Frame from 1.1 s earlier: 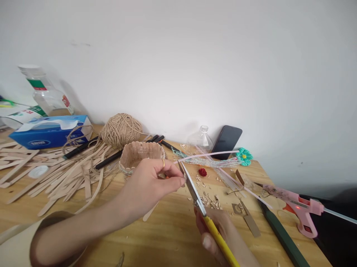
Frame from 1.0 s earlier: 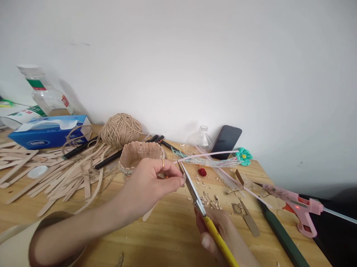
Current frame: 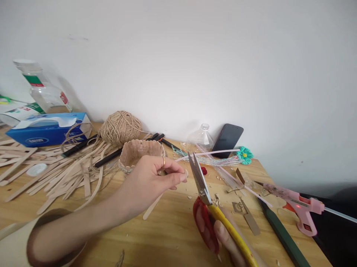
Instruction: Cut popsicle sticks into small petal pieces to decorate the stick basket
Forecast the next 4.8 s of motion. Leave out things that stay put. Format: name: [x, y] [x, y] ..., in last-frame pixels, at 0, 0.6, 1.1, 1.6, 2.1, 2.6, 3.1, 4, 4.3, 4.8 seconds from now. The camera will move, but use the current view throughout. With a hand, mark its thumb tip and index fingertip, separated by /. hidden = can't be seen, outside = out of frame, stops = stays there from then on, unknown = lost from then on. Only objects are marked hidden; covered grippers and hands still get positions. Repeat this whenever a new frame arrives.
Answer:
scissors with red and yellow handles: [208, 203] [204, 213] [203, 215] [207, 207] [225, 205] [219, 203] [221, 198] [213, 201] [219, 184] [219, 187]
small wooden petal piece: [186, 174] [187, 181] [186, 183] [188, 185] [193, 209] [192, 214] [194, 211] [191, 183] [186, 194] [177, 213]
left hand: [187, 175]/[186, 180] [186, 182]/[185, 188] [185, 183]/[185, 191] [187, 186]/[187, 191] [193, 210]/[192, 215] [191, 217]/[189, 220] [191, 212]/[197, 213] [196, 181]/[190, 182] [188, 197]/[185, 195] [173, 209]/[180, 215]
right hand: [214, 221]/[211, 235] [211, 239]/[206, 242] [204, 244]/[189, 234] [192, 223]/[206, 231] [196, 215]/[201, 209] [192, 215]/[199, 210] [196, 210]/[202, 208] [204, 212]/[202, 225] [218, 197]/[222, 188] [207, 201]/[202, 199]

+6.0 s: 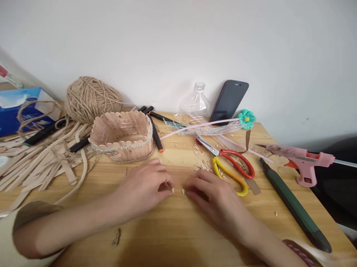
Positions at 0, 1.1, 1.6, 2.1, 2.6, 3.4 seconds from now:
right hand: [189, 188]/[185, 194] [181, 189]/[177, 195] [184, 187]/[178, 192] [219, 175]/[215, 189] [196, 180]/[196, 180] [201, 171]/[200, 170]

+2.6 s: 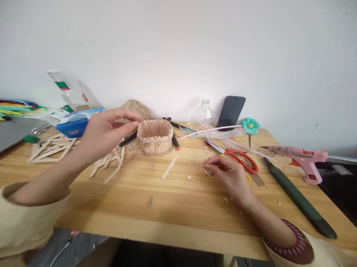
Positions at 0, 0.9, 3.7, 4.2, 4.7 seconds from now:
scissors with red and yellow handles: [226, 154] [226, 154] [225, 154] [243, 153] [278, 149]
popsicle stick basket: [155, 136] [155, 136] hidden [156, 126] [156, 126]
left hand: [138, 123]/[140, 121] [142, 143]/[143, 141] unknown
right hand: [205, 163]/[205, 165] [208, 158]/[208, 161] [233, 167]/[232, 158] [235, 160]/[241, 154] [258, 152]/[254, 152]

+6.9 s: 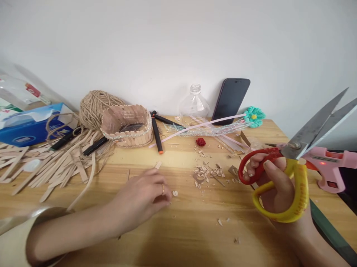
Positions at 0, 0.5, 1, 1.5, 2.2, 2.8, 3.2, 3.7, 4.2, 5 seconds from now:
scissors with red and yellow handles: [289, 157] [290, 159] [241, 161] [229, 165] stops
small wooden petal piece: hidden hidden [173, 203] [176, 218] [173, 215] [174, 214] [174, 215] [173, 213] [173, 214] [173, 203]
small wooden petal piece: hidden hidden hidden hidden [195, 215] [186, 214] [179, 214] [173, 212] [172, 212] hidden
left hand: [168, 199]/[169, 204] [171, 197]/[174, 204] [167, 197]/[169, 204] [172, 210]/[174, 218] [168, 208]/[172, 215] [171, 209]/[171, 214] [172, 208]/[172, 214] [172, 207]/[170, 216] [171, 207]/[169, 217] [171, 199]/[174, 208]
right hand: [259, 159]/[256, 161] [261, 160]/[257, 168] [236, 175]/[239, 165] [240, 213]/[233, 211] [203, 212]/[195, 214] [194, 211]/[194, 219] [185, 211]/[183, 216] [181, 212]/[179, 220] [180, 212]/[178, 220] [191, 202]/[186, 208]

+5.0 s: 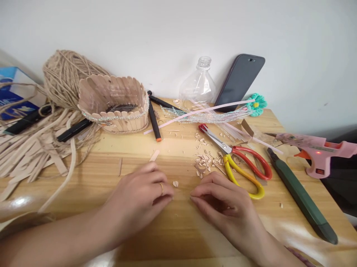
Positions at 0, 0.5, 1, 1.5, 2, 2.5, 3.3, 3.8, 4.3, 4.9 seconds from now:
scissors with red and yellow handles: [231, 154] [231, 154] [231, 154] [231, 154] [231, 154] [231, 154] [231, 154] [231, 154] [231, 154] [239, 153]
small wooden petal piece: [175, 196] [175, 189] [173, 191] [175, 190] [175, 190] [175, 192] [174, 187] stops
left hand: [172, 191]/[175, 199] [172, 185]/[173, 190] [170, 186]/[170, 192] [171, 186]/[173, 190] [170, 187]/[169, 191] [170, 187]/[170, 192] [170, 184]/[170, 188] [147, 163]/[154, 165] [110, 161]/[118, 164] [126, 158]/[134, 163]
right hand: [195, 194]/[191, 201] [190, 190]/[184, 195] [181, 191]/[175, 195] [191, 185]/[184, 187] [189, 189]/[183, 192] [182, 189]/[178, 195] [184, 186]/[178, 189] [226, 167]/[219, 159] [264, 169]/[257, 156] [244, 168]/[247, 156]

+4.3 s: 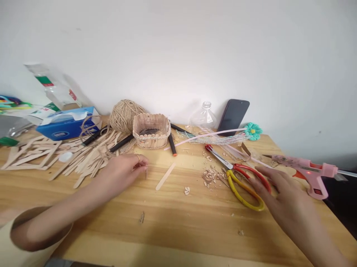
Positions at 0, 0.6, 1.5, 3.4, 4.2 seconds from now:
scissors with red and yellow handles: [233, 171] [239, 170] [301, 158] [332, 162] [307, 161]
left hand: [145, 166]/[148, 169] [155, 165]/[158, 170] [185, 139]/[191, 139] unknown
right hand: [253, 179]/[251, 171] [243, 182]/[245, 172] [287, 160]/[268, 163] [327, 165]/[287, 162] [301, 167]/[270, 163]

